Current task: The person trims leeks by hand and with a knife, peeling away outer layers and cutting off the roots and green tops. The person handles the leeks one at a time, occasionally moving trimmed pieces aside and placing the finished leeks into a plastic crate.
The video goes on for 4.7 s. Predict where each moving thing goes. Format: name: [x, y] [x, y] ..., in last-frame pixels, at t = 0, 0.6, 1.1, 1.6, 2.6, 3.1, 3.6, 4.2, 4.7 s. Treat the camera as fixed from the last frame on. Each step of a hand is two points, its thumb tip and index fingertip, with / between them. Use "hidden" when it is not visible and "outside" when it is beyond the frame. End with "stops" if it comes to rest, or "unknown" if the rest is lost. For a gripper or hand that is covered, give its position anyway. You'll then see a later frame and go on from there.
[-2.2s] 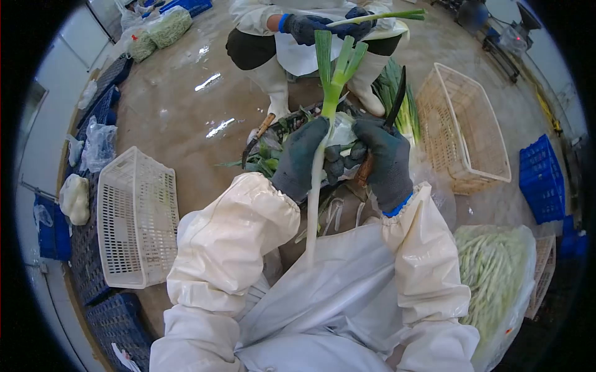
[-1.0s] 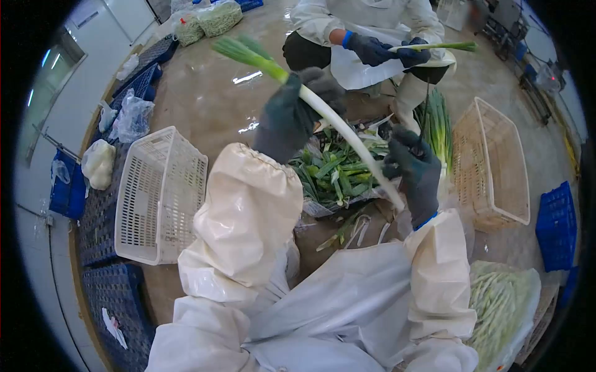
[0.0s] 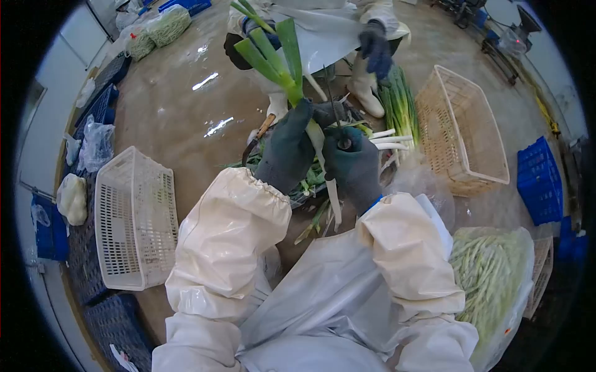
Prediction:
leek with fanned green top: [316, 138] [313, 139] [334, 152] [328, 158] [293, 110] [264, 106] [273, 98] [238, 83] [241, 84]
curved knife with wooden handle: [341, 135] [368, 126] [378, 126] [395, 118] [346, 135] [368, 132] [380, 127] [388, 126] [391, 125]
left hand: [303, 103]/[325, 116] [319, 115]/[334, 127] [329, 124]/[343, 149] [322, 115]/[337, 157] [282, 91]/[299, 87] [205, 79]/[222, 77] [254, 88]/[267, 83] [232, 80]/[245, 62] [227, 86]/[243, 62]
right hand: [326, 141]/[328, 141] [344, 119]/[348, 120] [354, 124]/[344, 131] [371, 118]/[360, 114] [323, 157]/[330, 149] [344, 139]/[339, 137] [348, 136]/[348, 127] [361, 127]/[353, 116] [361, 127]/[356, 116]

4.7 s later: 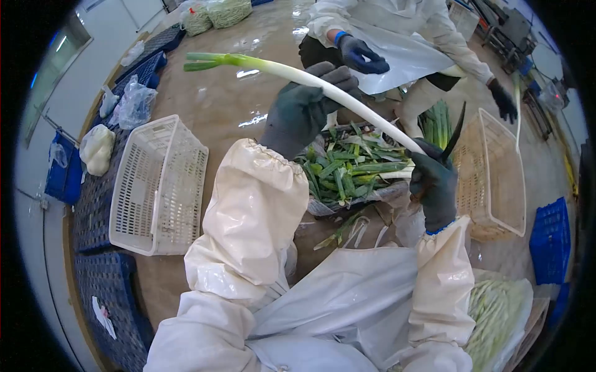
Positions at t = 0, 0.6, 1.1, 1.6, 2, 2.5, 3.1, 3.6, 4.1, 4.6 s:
leek with fanned green top: [319, 85] [381, 104] [533, 245] [498, 187] hidden hidden hidden hidden hidden hidden
leek with thick green top: [380, 167] [380, 167] [380, 167] [380, 167] [400, 170] [405, 162] [459, 127] [427, 71] [335, 104] [359, 160]
curved knife with wooden handle: [443, 158] [496, 198] [515, 346] [507, 225] [451, 172] [450, 166] [559, 169] [558, 191] [430, 146] [395, 170]
left hand: [317, 83]/[332, 66] [368, 96]/[382, 84] [391, 143]/[396, 146] [369, 112]/[379, 118] [344, 102]/[353, 109] [340, 104]/[350, 109] [368, 131]/[373, 151] [315, 61]/[358, 72] [318, 82]/[324, 84] [376, 157]/[378, 151]
right hand: [419, 153]/[415, 143] [472, 195]/[464, 189] [527, 335]/[528, 324] [512, 213]/[509, 210] [442, 173]/[448, 168] [446, 173]/[450, 166] [533, 163]/[540, 139] [540, 171]/[541, 153] [407, 144]/[414, 131] [383, 158]/[370, 151]

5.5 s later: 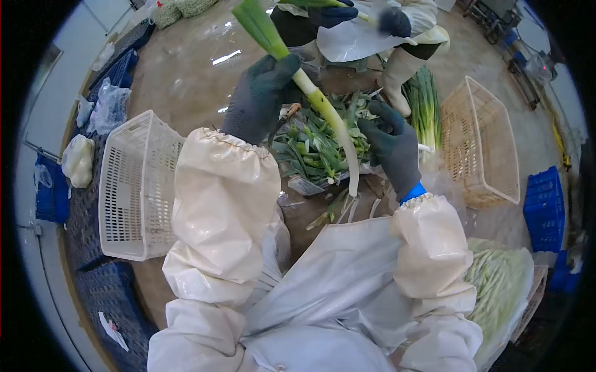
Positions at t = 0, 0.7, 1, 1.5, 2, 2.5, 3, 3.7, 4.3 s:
leek with thick green top: [319, 100] [357, 122] [353, 129] [344, 123] [345, 139] [321, 129] [285, 118] [319, 122] [258, 72]
curved knife with wooden handle: [384, 126] [381, 133] [372, 130] [367, 130] [380, 141] [373, 148] [417, 131] [367, 130] [411, 123]
left hand: [292, 56]/[306, 58] [359, 97]/[361, 100] [357, 100]/[361, 106] [352, 96]/[352, 95] [354, 88]/[334, 93] [312, 69]/[297, 72] [248, 57]/[236, 67] [309, 67]/[299, 75] [261, 53]/[262, 60]
right hand: [363, 124]/[370, 107] [353, 136]/[364, 122] [352, 141]/[359, 125] [357, 139]/[364, 127] [353, 142]/[362, 137] [345, 160]/[352, 154] [376, 141]/[383, 137] [338, 138]/[343, 128] [379, 126]/[377, 117]

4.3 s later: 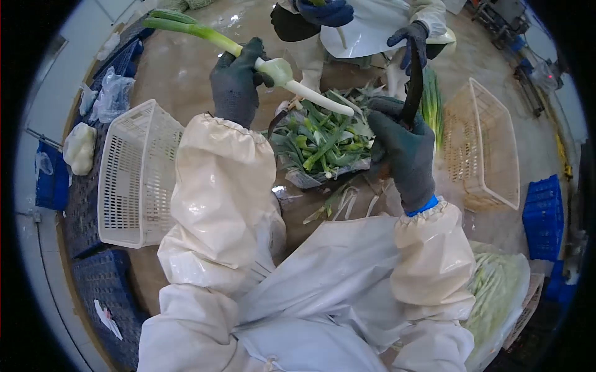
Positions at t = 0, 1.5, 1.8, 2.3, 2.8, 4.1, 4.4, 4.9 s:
leek with thick green top: [259, 63] [266, 68] [268, 80] [303, 58] [308, 60] [376, 95] [325, 79] [317, 55]
curved knife with wooden handle: [408, 116] [402, 108] [384, 120] [383, 130] [386, 126] [417, 114] [443, 115] [393, 127]
left hand: [261, 44]/[262, 51] [225, 34]/[248, 32] [224, 31]/[253, 24] [314, 65]/[326, 64] [336, 89]/[338, 80] [383, 153]/[383, 127] [363, 118]/[368, 92] [338, 85]/[344, 63]
right hand: [374, 118]/[373, 110] [381, 110]/[381, 103] [362, 134]/[348, 132] [352, 143]/[359, 127] [363, 130]/[369, 118] [395, 116]/[389, 120] [423, 111]/[407, 113] [362, 130]/[364, 122]

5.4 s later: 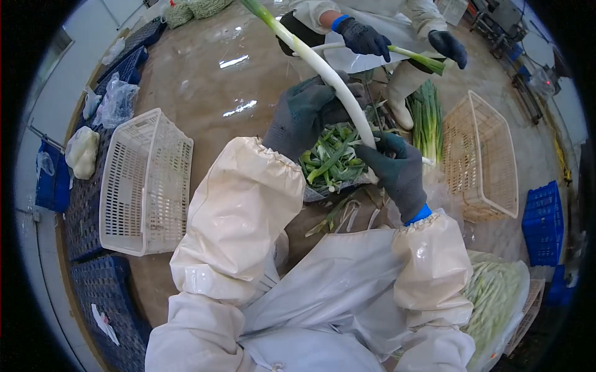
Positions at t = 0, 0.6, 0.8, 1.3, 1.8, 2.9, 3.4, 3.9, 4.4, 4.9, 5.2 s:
leek with thick green top: [321, 68] [324, 78] [335, 73] [331, 75] [416, 118] [441, 125] [436, 130] [434, 132] [440, 133] [418, 125] [354, 94]
curved knife with wooden handle: [386, 144] [394, 143] [398, 143] [407, 135] [441, 138] [483, 149] [464, 144] [466, 143] [472, 147] [451, 141] [427, 136]
left hand: [331, 85]/[347, 81] [333, 104]/[345, 90] [338, 101]/[351, 97] [349, 99]/[353, 90] [394, 150]/[390, 140] [340, 109]/[337, 104] [379, 149]/[380, 140] [381, 149]/[380, 141] [382, 154]/[387, 159] [390, 162]/[390, 155] [365, 111]/[367, 109]
right hand: [361, 151]/[366, 136] [365, 151]/[363, 153] [377, 150]/[370, 153] [380, 135]/[380, 123] [412, 128]/[416, 115] [484, 127]/[474, 113] [455, 123]/[447, 112] [456, 126]/[448, 112] [461, 124]/[454, 117] [433, 122]/[430, 110] [400, 133]/[398, 124]

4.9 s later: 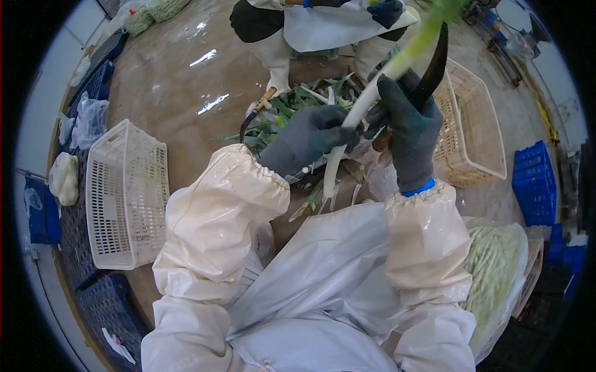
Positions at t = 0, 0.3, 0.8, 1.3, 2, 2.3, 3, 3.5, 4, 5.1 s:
leek with thick green top: [377, 88] [301, 66] [306, 60] [303, 57] [305, 57] [313, 57] [267, 61] [225, 63] [242, 60] [230, 60]
curved knife with wooden handle: [416, 100] [388, 99] [351, 109] [351, 107] [350, 112] [344, 113] [369, 102] [429, 97] [343, 107] [341, 105]
white strip of leek skin: hidden hidden hidden hidden hidden hidden [332, 94] [405, 83] [306, 136] [306, 136]
left hand: [351, 132]/[352, 125] [313, 82]/[318, 80] [324, 91]/[318, 91] [321, 88]/[316, 89] [322, 88]/[318, 89] [325, 90]/[321, 90] [308, 85]/[308, 75] [262, 65]/[267, 62] [269, 64]/[281, 61] [274, 61]/[277, 64]
right hand: [391, 82]/[388, 70] [355, 99]/[354, 90] [332, 115]/[335, 113] [330, 116]/[330, 109] [330, 117]/[330, 115] [333, 118]/[334, 117] [348, 104]/[347, 111] [412, 83]/[403, 82] [324, 122]/[331, 108] [325, 119]/[339, 105]

